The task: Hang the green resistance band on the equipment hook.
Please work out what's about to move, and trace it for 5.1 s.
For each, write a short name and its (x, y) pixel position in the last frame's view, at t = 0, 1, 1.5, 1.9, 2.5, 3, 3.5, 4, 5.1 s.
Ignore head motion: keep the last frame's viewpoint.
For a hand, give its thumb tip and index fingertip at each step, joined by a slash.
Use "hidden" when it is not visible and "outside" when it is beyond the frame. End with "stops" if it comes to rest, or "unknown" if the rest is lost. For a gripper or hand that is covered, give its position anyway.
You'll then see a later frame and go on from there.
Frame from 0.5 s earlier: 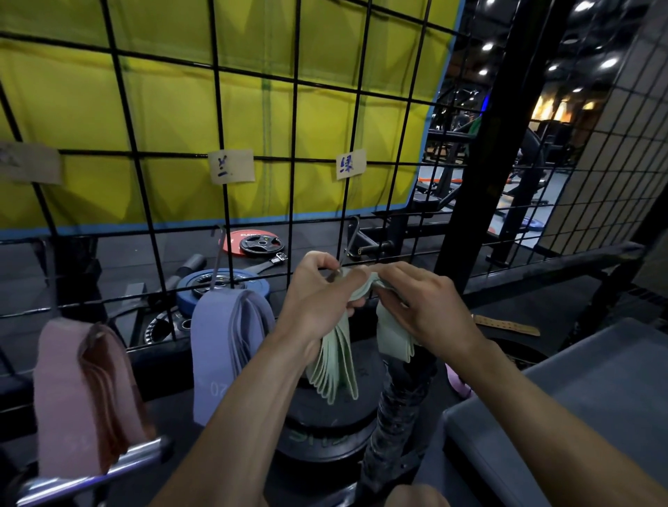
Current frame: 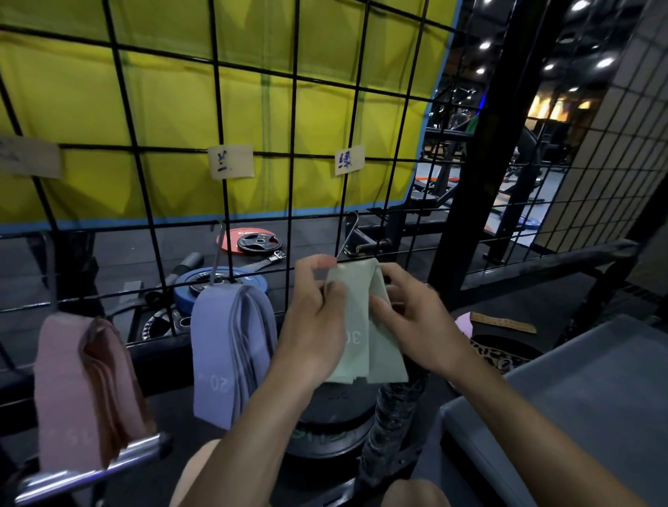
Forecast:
green resistance band bundle: (363, 322) (354, 327) (355, 321) (353, 324) (349, 319) (351, 307) stops
blue resistance band bundle: (232, 350) (232, 350) (232, 350) (232, 350) (232, 350) (232, 350) (235, 355) (229, 359) (213, 360)
left hand: (334, 276)/(338, 259) (332, 313)/(340, 282) (332, 352)/(319, 291) (341, 344)/(325, 295) (333, 366)/(323, 302) (309, 443)/(349, 398) (238, 312)/(226, 283) (231, 344)/(220, 291) (250, 395)/(212, 334)
right hand: (366, 293)/(359, 274) (366, 309)/(356, 291) (375, 312)/(357, 294) (373, 318)/(364, 298) (359, 321)/(374, 333) (303, 333)/(317, 319) (254, 309)/(235, 282) (253, 317)/(241, 286) (286, 346)/(291, 322)

